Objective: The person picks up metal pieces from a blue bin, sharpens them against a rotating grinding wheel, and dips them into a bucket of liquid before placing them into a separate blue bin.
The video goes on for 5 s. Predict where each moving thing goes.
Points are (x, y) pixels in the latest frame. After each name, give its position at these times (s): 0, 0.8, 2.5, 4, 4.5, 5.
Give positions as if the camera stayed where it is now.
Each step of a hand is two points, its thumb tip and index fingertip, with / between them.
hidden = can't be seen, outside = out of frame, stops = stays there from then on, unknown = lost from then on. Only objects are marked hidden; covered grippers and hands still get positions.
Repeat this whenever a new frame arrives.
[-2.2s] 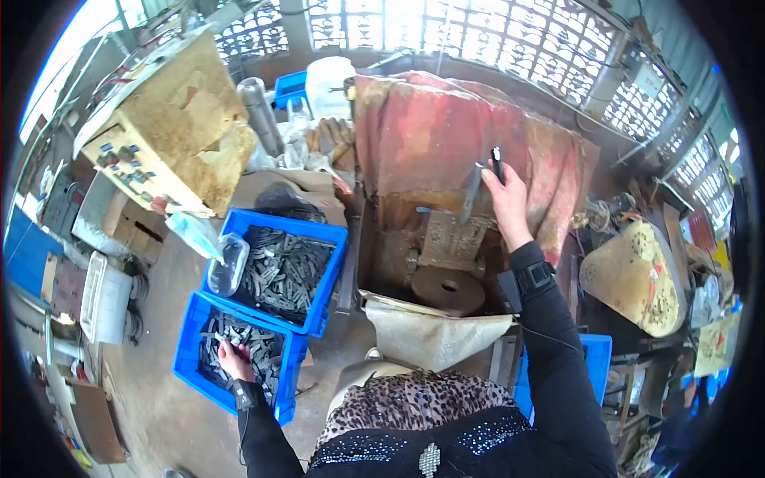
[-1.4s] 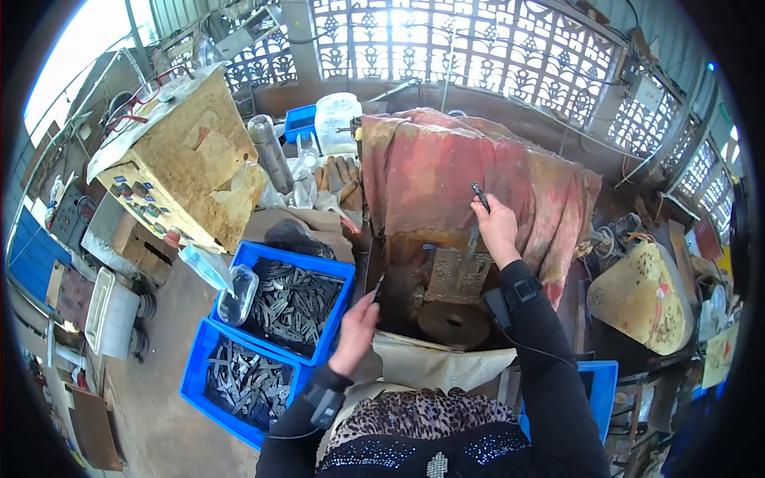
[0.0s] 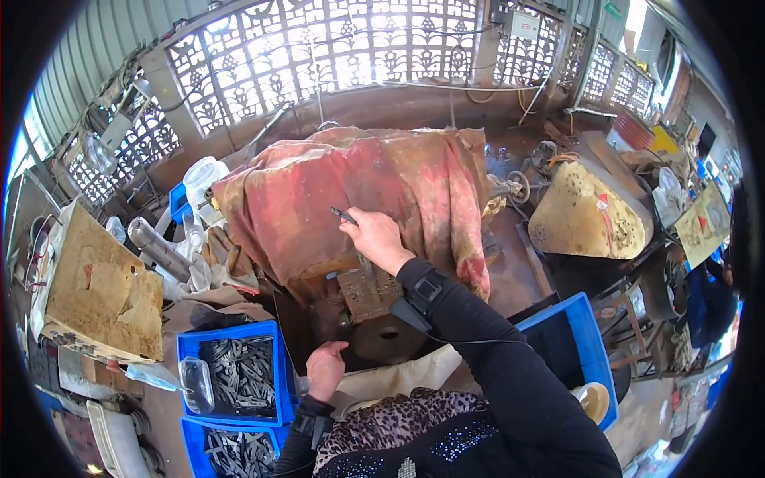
bundle of dark metal blades: (344, 216) hidden (361, 204) (359, 206) (354, 204) (386, 295)
hinged metal grinding jig with lever: (369, 282) (362, 292) (353, 297) (354, 296) (357, 299) (332, 348)
single dark metal blade: hidden (346, 327) hidden hidden hidden (327, 297)
left hand: (338, 351)/(345, 346) (339, 349)/(345, 340) (342, 352)/(348, 340) (345, 353)/(349, 346) (342, 354)/(349, 342) (325, 327)/(332, 316)
right hand: (344, 227)/(351, 221) (348, 218)/(354, 213) (355, 218)/(360, 212) (355, 220)/(360, 214) (350, 219)/(357, 212) (383, 313)/(387, 302)

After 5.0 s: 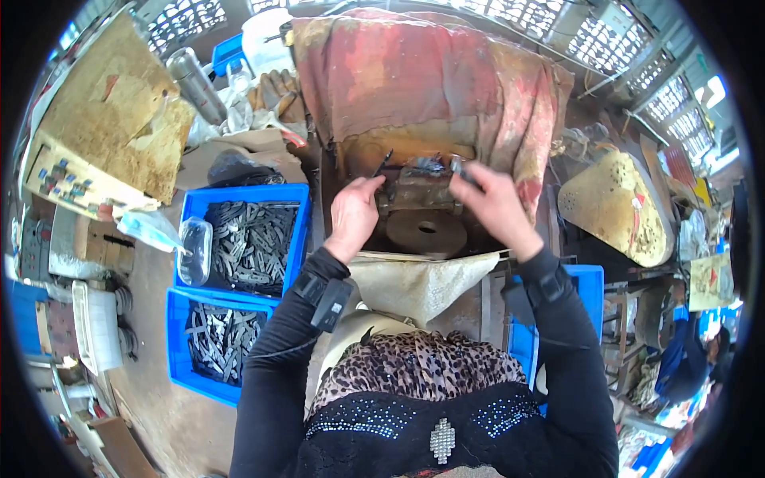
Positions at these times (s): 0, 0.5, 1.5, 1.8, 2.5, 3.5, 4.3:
bundle of dark metal blades: (461, 171) (441, 313) (464, 203) (473, 236) (452, 306) (462, 88) (467, 166)
hinged metal grinding jig with lever: (427, 189) (468, 223) (470, 233) (470, 233) (455, 230) (421, 173) (428, 164)
single dark metal blade: (382, 164) hidden hidden (394, 178) (418, 209) hidden hidden
left hand: (370, 196)/(381, 185) (383, 211)/(382, 211) (422, 227)/(426, 219) (385, 200)/(395, 185) (392, 208)/(410, 205) (236, 273)/(238, 265) (275, 229)/(278, 223)
right hand: (454, 187)/(458, 179) (447, 315)/(444, 303) (461, 203)/(457, 194) (465, 249)/(461, 238) (442, 318)/(442, 296) (450, 95)/(450, 97) (462, 176)/(455, 158)

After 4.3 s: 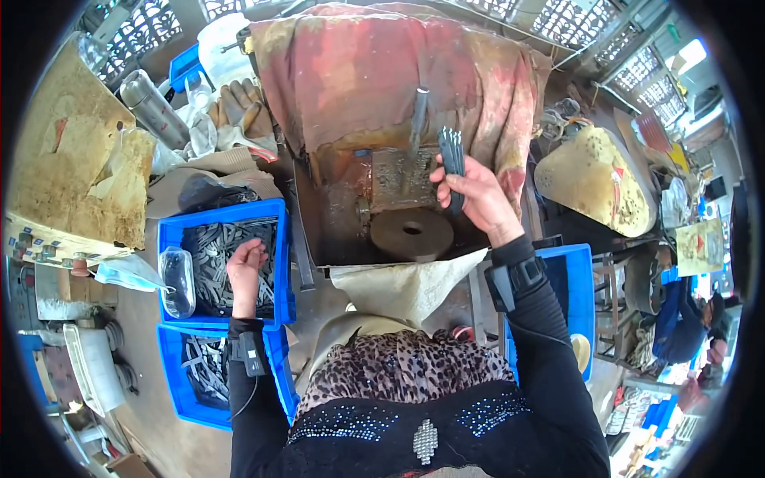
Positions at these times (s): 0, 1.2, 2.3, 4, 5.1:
bundle of dark metal blades: (453, 166) (449, 203) (467, 182) (473, 216) (482, 219)
left hand: (257, 250)/(259, 242) (265, 226)/(259, 218) (420, 210)/(429, 186) (470, 232)/(476, 229) (491, 229)/(489, 223)
right hand: (450, 177)/(440, 159) (441, 220)/(442, 218) (461, 199)/(457, 192) (465, 240)/(463, 234) (481, 240)/(472, 246)

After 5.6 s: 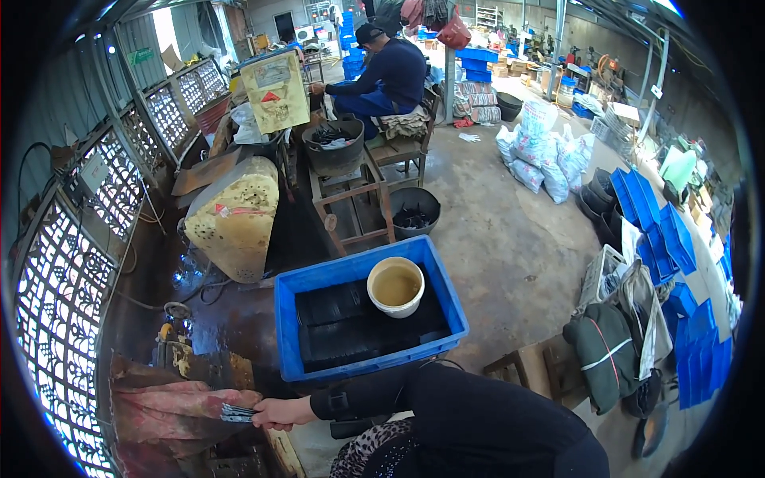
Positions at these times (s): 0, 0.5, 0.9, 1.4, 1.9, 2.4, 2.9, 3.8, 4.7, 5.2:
bundle of dark metal blades: (240, 413) (242, 419) (245, 415) (245, 411) (251, 421) (248, 434) (236, 443) (156, 472) outside outside
right hand: (253, 422)/(259, 426) (256, 425)/(262, 427) (258, 422)/(264, 425) (260, 417)/(265, 420) (266, 428)/(271, 432) (257, 434)/(264, 439) (247, 446)/(251, 450) outside/(171, 477) outside outside

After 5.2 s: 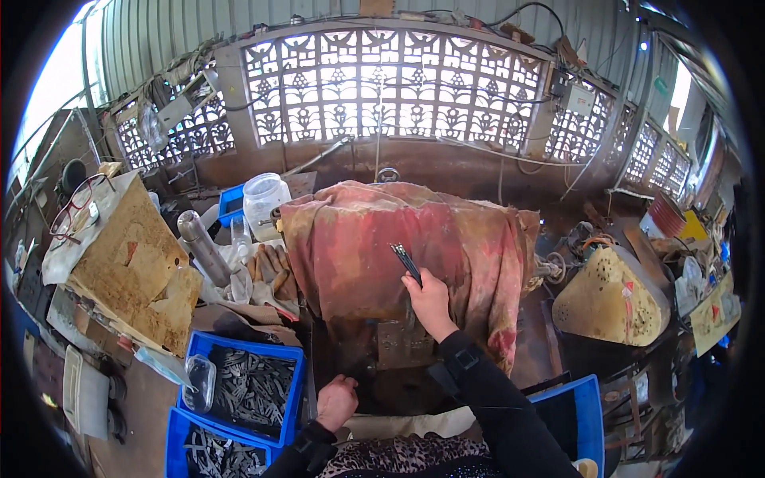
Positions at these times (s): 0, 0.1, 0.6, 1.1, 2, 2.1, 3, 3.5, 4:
bundle of dark metal blades: (408, 264) (408, 262) (407, 263) (411, 262) hidden hidden (453, 345) (445, 346) (431, 422)
hinged metal grinding jig with lever: (405, 337) (405, 338) (406, 338) (409, 340) (427, 387) (427, 389) (420, 398) stops
single dark metal blade: hidden hidden hidden hidden hidden hidden (411, 345) (401, 348) (393, 349)
left hand: (352, 391)/(355, 386) (352, 390)/(354, 386) (353, 390)/(354, 388) (354, 385)/(356, 383) (363, 368)/(363, 367) (364, 370)/(361, 370) (410, 361)/(402, 365) (414, 371)/(413, 372) (378, 360)/(390, 346)
right hand: (406, 278)/(411, 276) (406, 278)/(412, 276) (407, 277)/(414, 274) (409, 278)/(416, 276) (416, 452)/(416, 439) (415, 457)/(415, 445) (443, 354)/(437, 351) (434, 359)/(431, 352) (435, 433)/(434, 428)

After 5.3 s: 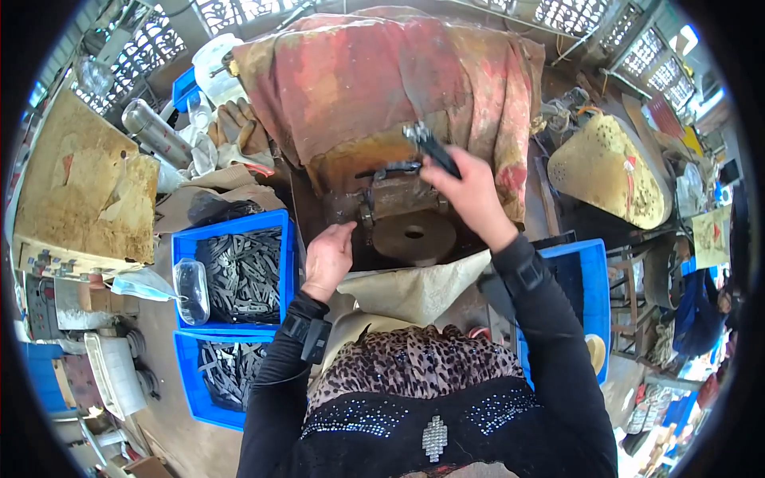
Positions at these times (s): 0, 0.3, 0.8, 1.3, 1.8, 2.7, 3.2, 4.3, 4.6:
bundle of dark metal blades: (434, 151) (409, 84) (403, 77) (429, 176) (454, 220) (508, 244) (526, 273) hidden hidden
hinged metal grinding jig with lever: (409, 191) (403, 179) (403, 176) (397, 174) stops
left hand: (347, 236)/(352, 226) (349, 238)/(352, 230) (348, 238)/(352, 230) (409, 196)/(422, 189) (440, 203)/(450, 197) (503, 239)/(506, 229) (529, 265)/(532, 262) (457, 215)/(459, 200) (417, 219)/(419, 206)
right hand: (422, 180)/(430, 166) (402, 105)/(406, 102) (397, 97)/(402, 94) (447, 197)/(432, 197) (473, 213)/(452, 211) (502, 263)/(492, 264) (529, 293)/(521, 287) (554, 330)/(552, 331) (548, 334)/(547, 334)

